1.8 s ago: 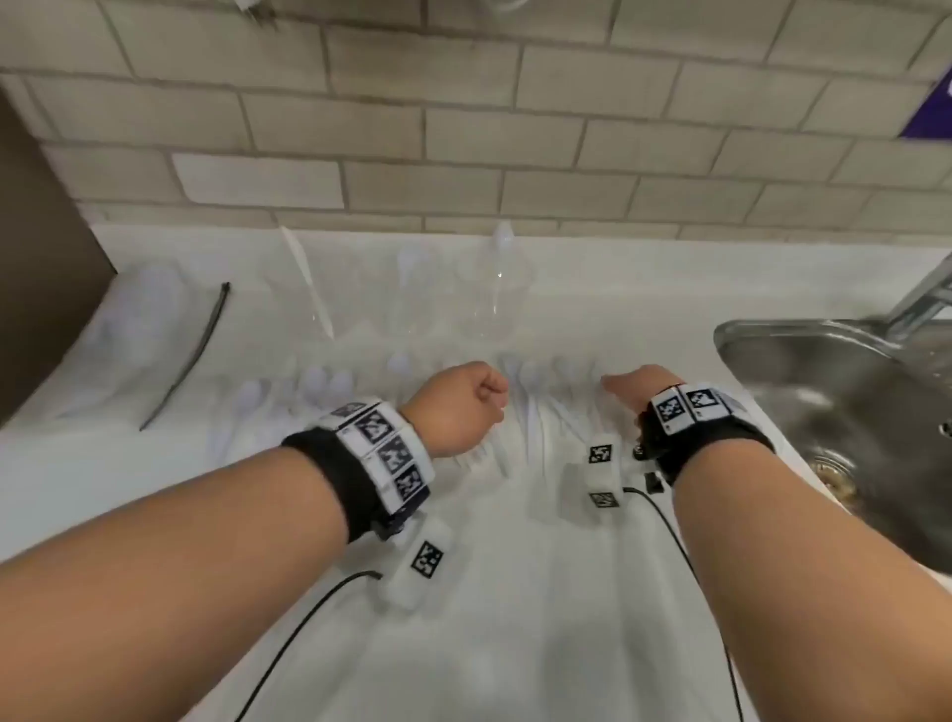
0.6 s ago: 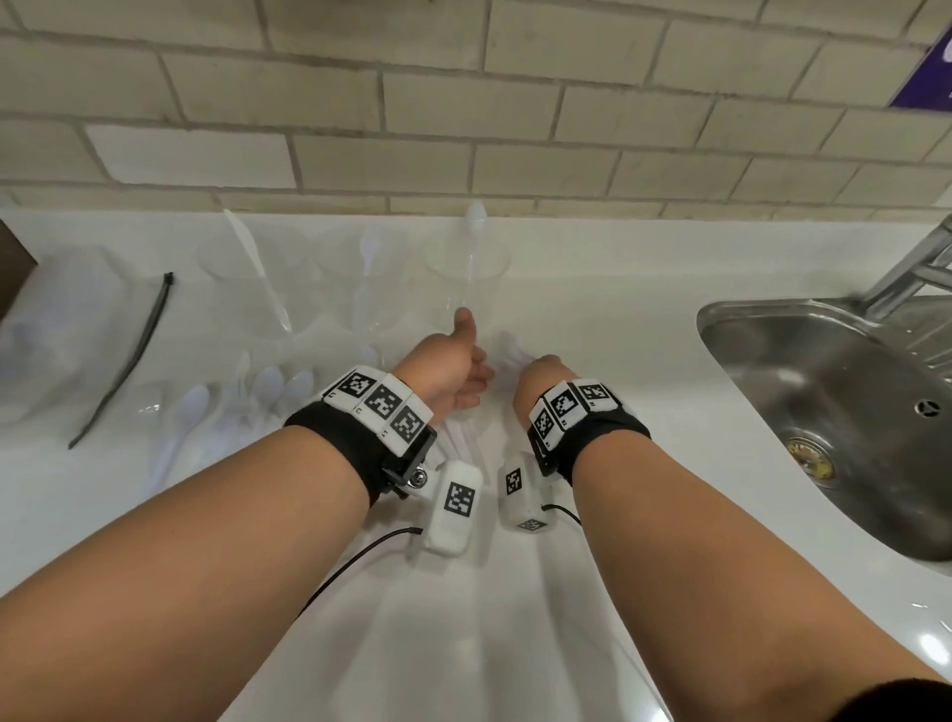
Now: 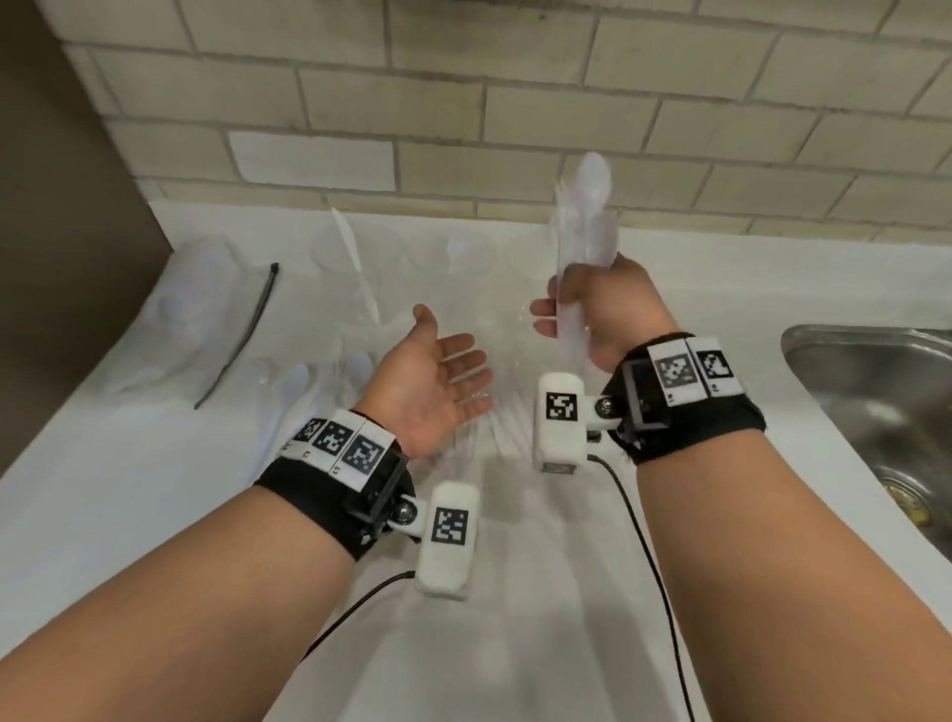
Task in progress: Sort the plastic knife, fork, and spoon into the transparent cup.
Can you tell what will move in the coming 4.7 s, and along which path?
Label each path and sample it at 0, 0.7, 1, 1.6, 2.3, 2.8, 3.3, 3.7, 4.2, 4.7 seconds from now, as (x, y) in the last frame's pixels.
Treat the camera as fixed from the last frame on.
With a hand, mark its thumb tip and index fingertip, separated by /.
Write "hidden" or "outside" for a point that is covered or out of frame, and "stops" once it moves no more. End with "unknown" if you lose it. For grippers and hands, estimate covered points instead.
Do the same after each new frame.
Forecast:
bunch of white plastic cutlery: (580, 256) (400, 282) (410, 261) (343, 253) (337, 271) (328, 276) (276, 293) (265, 291) (282, 299) (290, 280)
white plastic knives: hidden hidden hidden hidden hidden (338, 180) (391, 100) (353, 168) (313, 191) (308, 176)
left hand: (424, 304)/(480, 342) (369, 326)/(423, 323) (348, 304)/(420, 318) (368, 231)/(392, 254) (378, 281)/(366, 300) (370, 277)/(368, 289) (309, 281)/(302, 302) (286, 270)/(296, 287) (302, 270)/(306, 287) (326, 275)/(318, 292)
right hand: (558, 294)/(553, 281) (365, 334)/(366, 293) (359, 308)/(369, 309) (338, 317)/(347, 300) (343, 195)/(354, 207) (337, 195)/(346, 210) (391, 87)/(392, 96) (349, 188)/(360, 190) (321, 182)/(330, 182) (292, 231)/(303, 243)

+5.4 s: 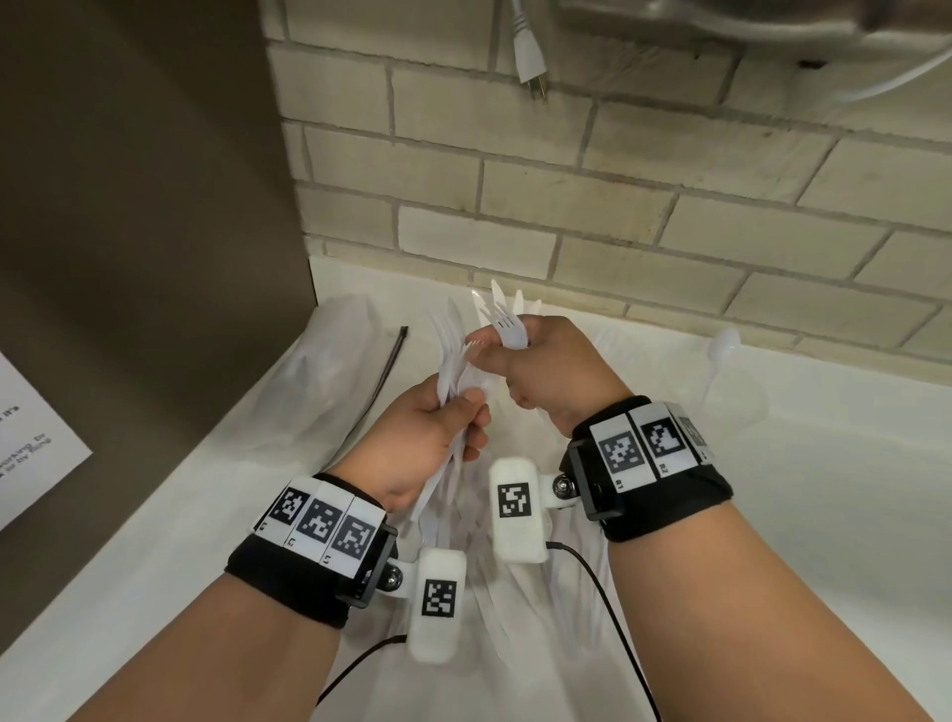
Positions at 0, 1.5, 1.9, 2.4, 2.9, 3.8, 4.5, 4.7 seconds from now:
bunch of white plastic cutlery: (451, 390) (470, 394) (482, 386) (485, 389) (440, 395) (501, 415) (525, 406) (532, 419)
white plastic forks: (506, 327) (520, 282) (545, 258) (503, 307) (646, 288) hidden (613, 370) (613, 370)
left hand: (478, 386)/(483, 404) (486, 384)/(486, 408) (489, 398)/(513, 405) (502, 396)/(515, 422) (462, 370)/(478, 367) (529, 382)/(549, 414) (562, 444)/(562, 449) (577, 447)/(555, 457)
right hand: (472, 347)/(472, 348) (503, 263)/(509, 263) (534, 241)/(529, 224) (484, 309)/(480, 300) (624, 274)/(650, 244) (519, 371)/(525, 380) (499, 419)/(512, 371) (519, 400)/(531, 385)

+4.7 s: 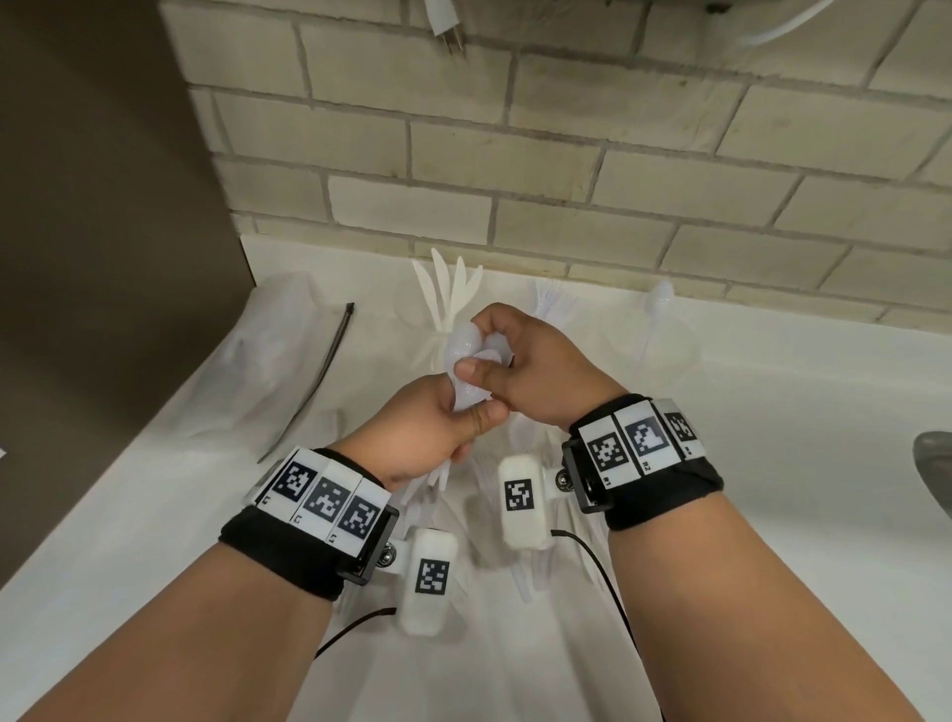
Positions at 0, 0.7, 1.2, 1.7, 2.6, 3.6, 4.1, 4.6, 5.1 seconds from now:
bunch of white plastic cutlery: (470, 380) (651, 279) (656, 311) (640, 342) (640, 342) (640, 342) (640, 342) hidden hidden
bunch of white plastic cutlery: (545, 517) (545, 517) (545, 517) (545, 517) (545, 473) (554, 497) (530, 482) (596, 417) (543, 362)
left hand: (513, 403)/(495, 415) (498, 401)/(479, 382) (475, 479)/(473, 448) (502, 494)/(513, 457) (501, 461)/(524, 451) (531, 471)/(547, 437) (497, 465)/(541, 424) (459, 412)/(470, 390) (494, 412)/(535, 411)
right hand: (454, 361)/(466, 347) (669, 216)/(681, 211) (640, 282)/(662, 262) (605, 455)/(643, 490) (548, 521)/(566, 493) (561, 509)/(565, 475) (556, 507)/(556, 486) (567, 448)/(563, 432) (491, 398)/(500, 345)

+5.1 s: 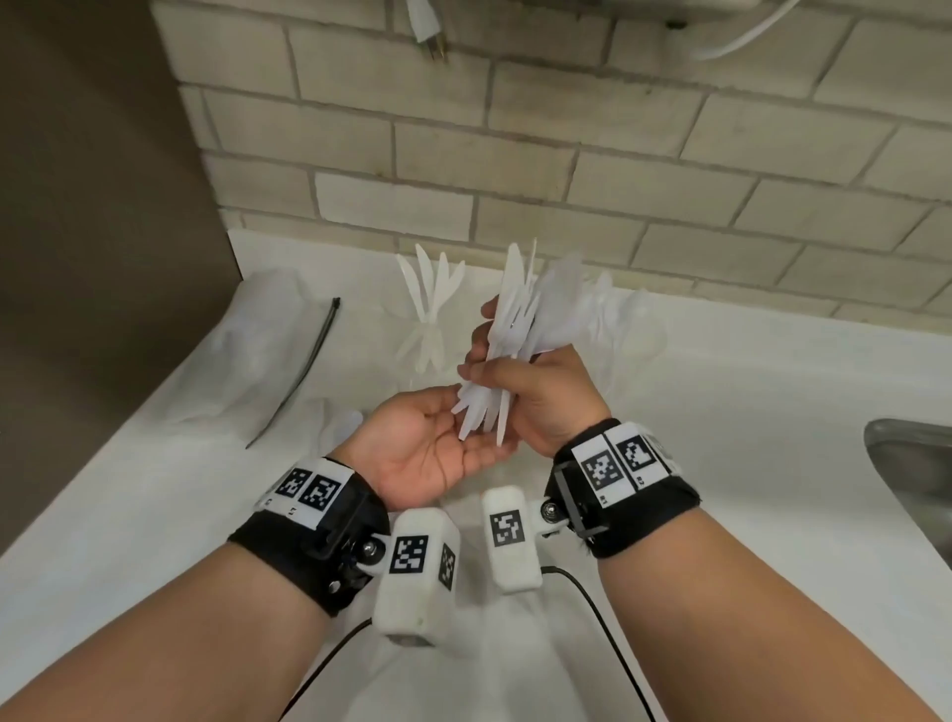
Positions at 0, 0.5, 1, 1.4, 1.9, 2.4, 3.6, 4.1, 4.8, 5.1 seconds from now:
bunch of white plastic cutlery: (513, 335) (492, 339) (441, 369) (380, 352) (415, 351) (429, 363) (399, 381) (359, 371) (378, 384) (387, 386)
white plastic knives: hidden hidden hidden hidden hidden (444, 319) (563, 204) (460, 228) (411, 286) (411, 286)
left hand: (474, 393)/(513, 393) (450, 370)/(497, 373) (507, 390)/(510, 391) (421, 329)/(433, 353) (428, 361)/(413, 354) (458, 373)/(425, 365) (432, 380)/(415, 413) (395, 360)/(415, 371) (413, 376)/(438, 364) (426, 383)/(430, 381)
right hand: (470, 377)/(478, 326) (448, 379)/(451, 359) (425, 436)/(418, 405) (413, 423)/(421, 406) (386, 331)/(433, 350) (439, 289)/(480, 335) (603, 175)/(570, 189) (465, 205)/(461, 241) (395, 298)/(395, 296) (374, 353)/(407, 339)

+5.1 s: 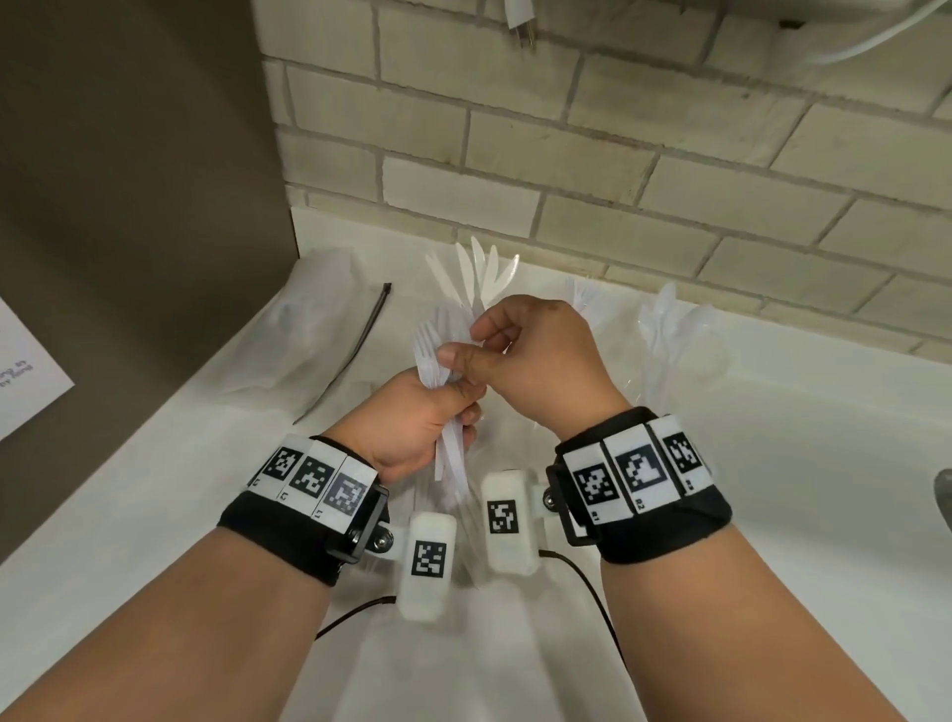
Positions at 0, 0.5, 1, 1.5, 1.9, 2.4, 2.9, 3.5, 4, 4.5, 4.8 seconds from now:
bunch of white plastic cutlery: (446, 380) (459, 379) (454, 387) (463, 367) (452, 357) (464, 339) (483, 362) (477, 357) (476, 360) (518, 369) (560, 361)
white plastic forks: hidden (504, 329) (522, 299) (539, 272) (544, 279) (538, 306) (528, 312) (678, 228) (567, 322) stops
left hand: (485, 380)/(489, 379) (490, 374)/(509, 377) (489, 368)/(499, 389) (499, 376)/(520, 386) (494, 357)/(470, 399) (535, 392)/(493, 381) (546, 416)/(483, 399) (516, 383)/(463, 393) (504, 382)/(476, 401) (528, 380)/(539, 393) (553, 389)/(539, 384)
right hand: (439, 345)/(472, 334) (516, 296)/(518, 310) (472, 317)/(492, 298) (564, 236)/(560, 236) (486, 292)/(522, 259) (541, 293)/(536, 291) (493, 324)/(497, 311) (664, 216)/(680, 185) (583, 261)/(610, 246) (509, 335)/(515, 302) (570, 327)/(579, 319)

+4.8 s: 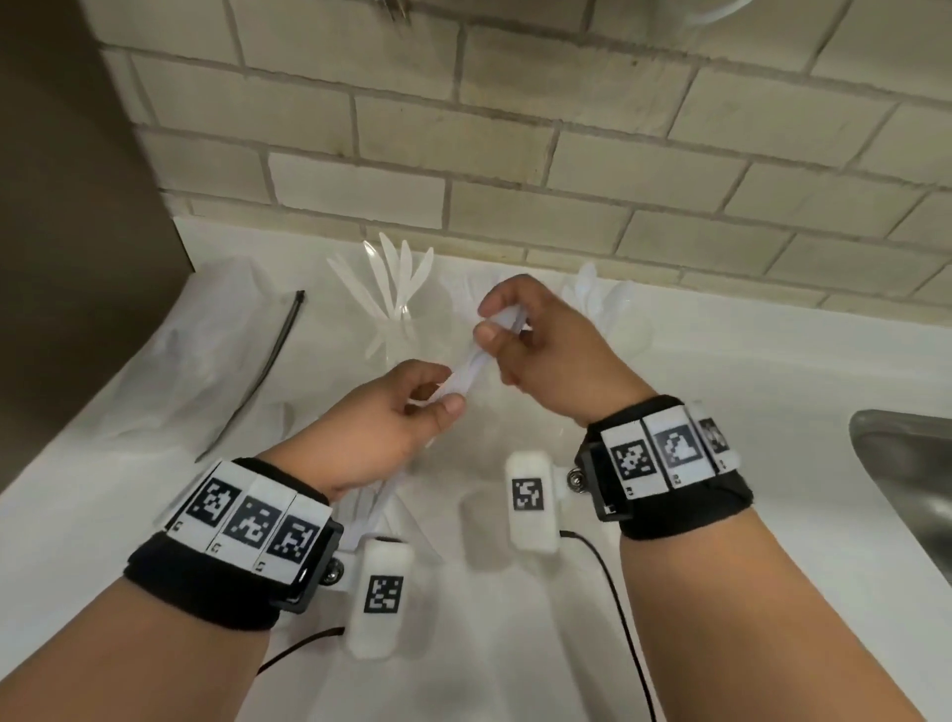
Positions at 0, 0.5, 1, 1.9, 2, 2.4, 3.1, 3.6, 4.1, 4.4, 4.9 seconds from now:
bunch of white plastic cutlery: (473, 360) (615, 301) (584, 329) stops
bunch of white plastic cutlery: (372, 509) (372, 509) (353, 498) (337, 479) (333, 481) (330, 494) (322, 499) (362, 361) (301, 436) (305, 434) (373, 407)
left hand: (465, 391)/(457, 386) (311, 514)/(253, 431) (360, 537)/(348, 459) (305, 462)/(330, 434) (297, 463)/(314, 396) (312, 484)/(335, 449) (300, 468)/(316, 413) (342, 423)/(392, 477) (334, 407)/(408, 466) (342, 403)/(408, 427) (329, 394)/(402, 452)
right hand: (476, 323)/(484, 314) (629, 256)/(641, 238) (455, 400)/(469, 396) (366, 529)/(391, 477) (380, 527)/(395, 480) (400, 508)/(391, 470) (382, 484)/(388, 473) (396, 363)/(386, 334) (345, 424)/(343, 420) (321, 426)/(337, 400) (371, 387)/(391, 399)

